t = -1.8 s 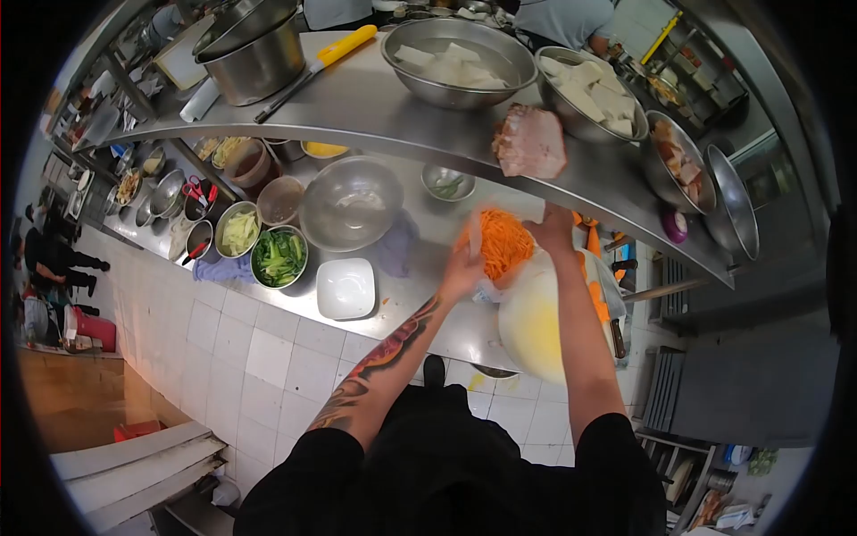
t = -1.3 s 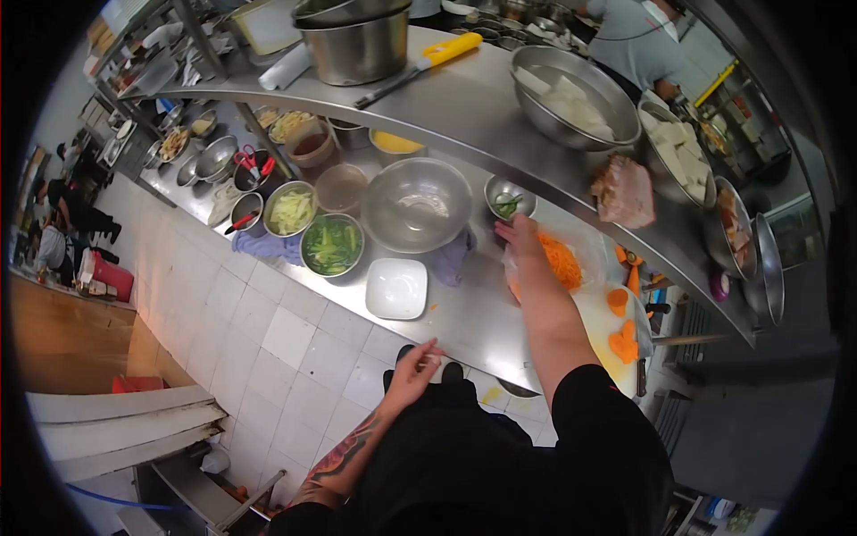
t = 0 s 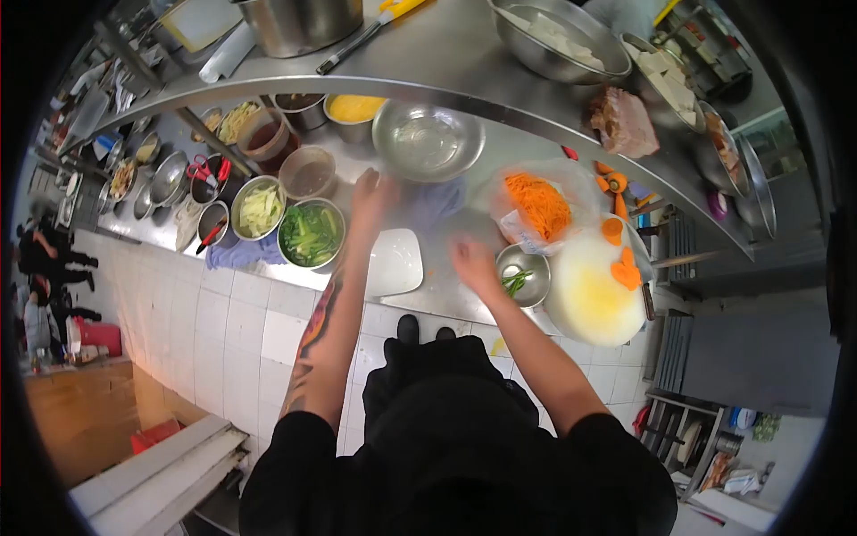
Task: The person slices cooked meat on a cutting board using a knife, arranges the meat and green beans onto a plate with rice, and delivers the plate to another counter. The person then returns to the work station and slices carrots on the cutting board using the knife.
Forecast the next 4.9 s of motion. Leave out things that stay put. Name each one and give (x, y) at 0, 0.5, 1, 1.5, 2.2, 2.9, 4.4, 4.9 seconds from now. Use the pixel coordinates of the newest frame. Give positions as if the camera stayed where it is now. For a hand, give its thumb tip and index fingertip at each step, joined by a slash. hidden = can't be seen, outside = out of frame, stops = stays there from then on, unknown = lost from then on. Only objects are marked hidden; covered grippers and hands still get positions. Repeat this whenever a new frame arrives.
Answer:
small steel bowl with green beans: (521, 276) (521, 276) (521, 276) (521, 276) (521, 276) (521, 276) (519, 274) (413, 267)
white square plate: (395, 261) (390, 261) (307, 341) (247, 346) hidden hidden hidden hidden
small blue-grey cloth: (435, 204) (440, 205) (354, 290) (394, 273) (444, 286) (432, 289) (445, 300) (552, 408)
left hand: (382, 174)/(375, 169) (368, 273)/(361, 268) (290, 358)/(293, 352) (249, 364)/(249, 360) (242, 257)/(237, 257) (253, 257)/(247, 254) (495, 263)/(491, 268) (385, 272)/(383, 276)
right hand: (450, 244)/(455, 239) (443, 215)/(441, 198) (365, 310)/(351, 304) (410, 286)/(398, 273) (431, 300)/(448, 277) (428, 290)/(446, 270) (452, 307)/(459, 296) (564, 403)/(563, 405)

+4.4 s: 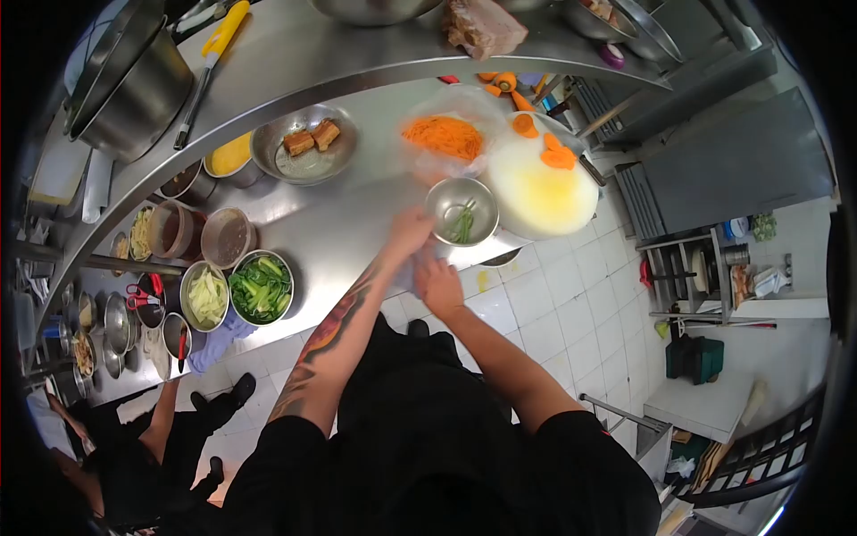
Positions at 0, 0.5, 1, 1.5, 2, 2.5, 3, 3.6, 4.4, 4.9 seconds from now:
small steel bowl with green beans: (461, 212) (364, 261) (371, 246) stops
large steel mixing bowl: (304, 143) (304, 143) (304, 143) (313, 144) (528, 161) (364, 135) (320, 142) stops
small blue-grey cloth: (410, 272) (561, 309) (446, 222) (463, 224) stops
black-handled kitchen knife: hidden hidden hidden (567, 137) (600, 164) (596, 164) (591, 168) (589, 159) (591, 165) (617, 169)
browned piece of cooked meat: (299, 142) (299, 142) (299, 142) (306, 134) (533, 189) (544, 205) stops
browned piece of cooked meat: (325, 134) (325, 134) (325, 134) (333, 126) (522, 163) (541, 178) (541, 178) (535, 171) (528, 160) (527, 161)
left hand: (434, 215)/(433, 221) (343, 281)/(344, 285) (322, 228)/(300, 225) (295, 166)/(290, 165) (505, 162)/(502, 153) (376, 167)/(370, 163) (412, 185)/(420, 188) (568, 178)/(565, 152) (544, 166)/(534, 141) (566, 191)/(568, 180)
right hand: (419, 274)/(419, 261) (568, 298)/(568, 301) (452, 261)/(448, 232) (588, 170)/(588, 152) (607, 187)/(607, 172) (612, 191)/(607, 180) (607, 192)/(605, 182) (609, 180)/(602, 172) (612, 192)/(605, 185) (633, 194)/(627, 187)

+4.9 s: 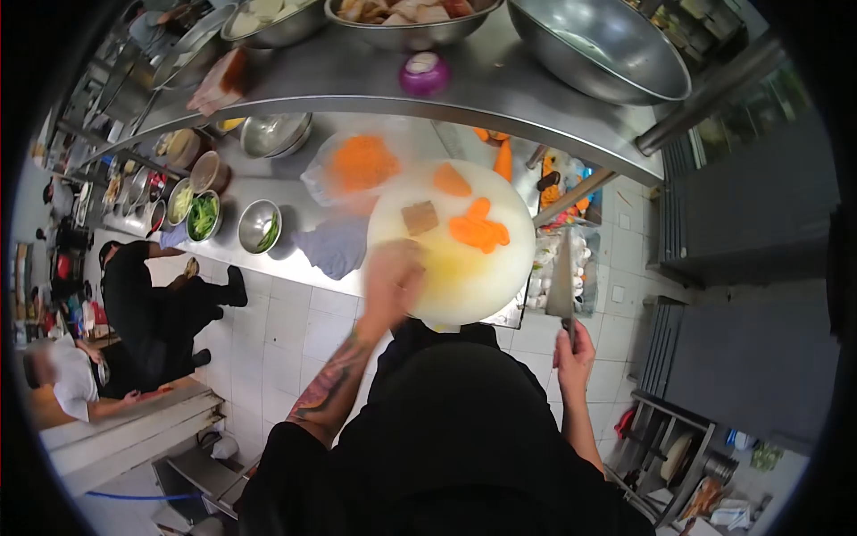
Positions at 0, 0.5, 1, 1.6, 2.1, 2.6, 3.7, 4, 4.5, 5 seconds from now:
small blue-grey cloth: (333, 247) (319, 277) (628, 295) (682, 329) (564, 294) (289, 267) stops
black-handled kitchen knife: (562, 284) (569, 280) (616, 281) (627, 349) (621, 342) (482, 285) (478, 289) (463, 302) (444, 284) (497, 261)
browned piece of cooked meat: (406, 272) (406, 272) (406, 272) (406, 272) (406, 272) (406, 272) (431, 286) stops
left hand: (418, 268)/(421, 255) (331, 288)/(328, 278) (613, 307)/(617, 291) (661, 335)/(666, 325) (551, 274)/(545, 271) (378, 271)/(356, 243) (436, 294)/(420, 268) (433, 299)/(437, 287) (432, 298)/(435, 287) (396, 316)/(387, 299)
right hand: (561, 328)/(566, 315) (572, 324)/(574, 314) (620, 324)/(608, 318) (620, 366)/(637, 355) (615, 372)/(626, 360) (517, 324)/(516, 299) (504, 323)/(506, 301) (497, 336)/(504, 323) (476, 316)/(488, 314) (515, 303)/(517, 291)

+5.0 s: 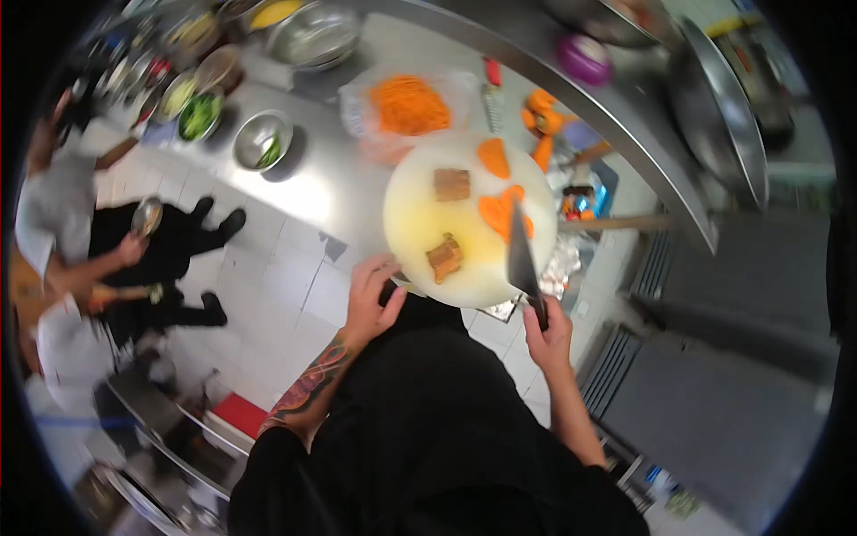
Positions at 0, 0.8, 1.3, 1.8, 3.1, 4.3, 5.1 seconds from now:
small blue-grey cloth: (302, 202) (302, 202) (302, 202) (271, 276) (335, 196) stops
black-handled kitchen knife: (522, 257) (550, 295) (552, 293) (553, 291) (498, 258) (447, 241) (452, 272)
left hand: (401, 284)/(397, 264) (336, 258)/(332, 255) unknown
right hand: (529, 304)/(533, 293) (514, 319)/(533, 324) unknown

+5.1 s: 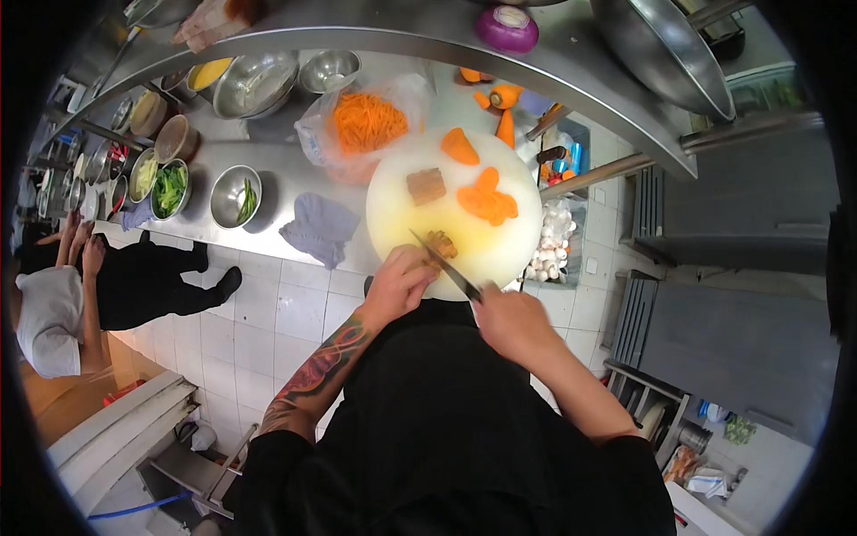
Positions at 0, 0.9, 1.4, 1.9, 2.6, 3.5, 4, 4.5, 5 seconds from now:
black-handled kitchen knife: (449, 269) (506, 271) (542, 266) (460, 250) (441, 248) (434, 255) (441, 262) (437, 272) (474, 244)
browned piece of cooked meat: (438, 248) (441, 252) (483, 256) (480, 248) stops
browned piece of cooked meat: (426, 186) (426, 186) (426, 186) (424, 246) stops
left hand: (429, 276)/(432, 270) (432, 270)/(456, 224) (468, 251)/(509, 230) (423, 256)/(424, 225) (421, 262)/(429, 245) (414, 266)/(419, 256) (402, 265)/(390, 236) (411, 264)/(399, 239) (415, 272)/(398, 232)
right hand: (479, 303)/(492, 301) (526, 308)/(528, 307) (551, 313)/(553, 305) (485, 287)/(491, 276) (469, 283)/(481, 280) (464, 290)/(478, 289) (473, 301)/(486, 294) (465, 307)/(481, 306) (490, 292)/(496, 278)

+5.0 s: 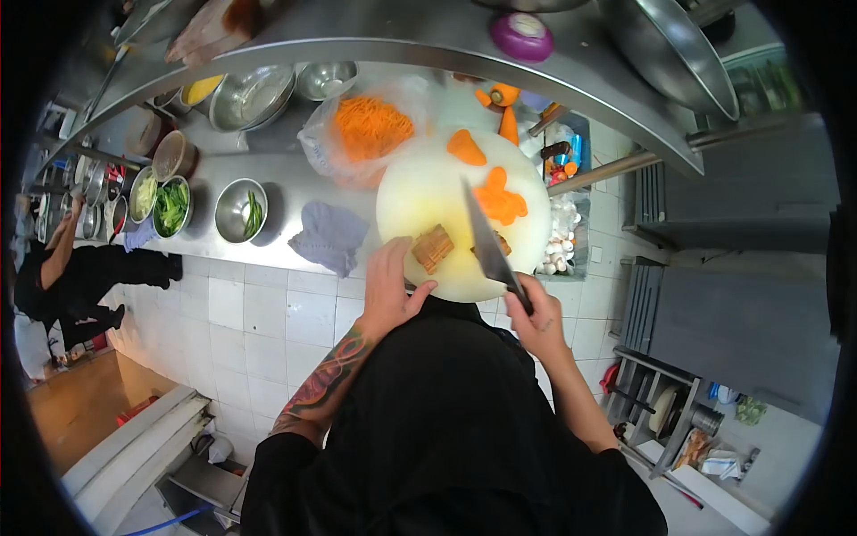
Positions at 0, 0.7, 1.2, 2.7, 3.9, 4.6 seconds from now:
black-handled kitchen knife: (487, 247) (548, 288) (553, 295) hidden hidden (557, 269)
browned piece of cooked meat: (497, 247) (497, 247) (497, 247) (497, 247) (497, 254) (451, 238)
left hand: (430, 277)/(411, 239) (440, 267)/(423, 222) (438, 265)/(424, 222) (436, 271)/(416, 227) (498, 275)/(490, 227) (441, 255)/(432, 213)
right hand: (507, 293)/(511, 279) (558, 318)/(556, 322) (563, 324)/(563, 324) (549, 255)/(545, 246) (516, 261)/(499, 222) (466, 249)/(459, 220)

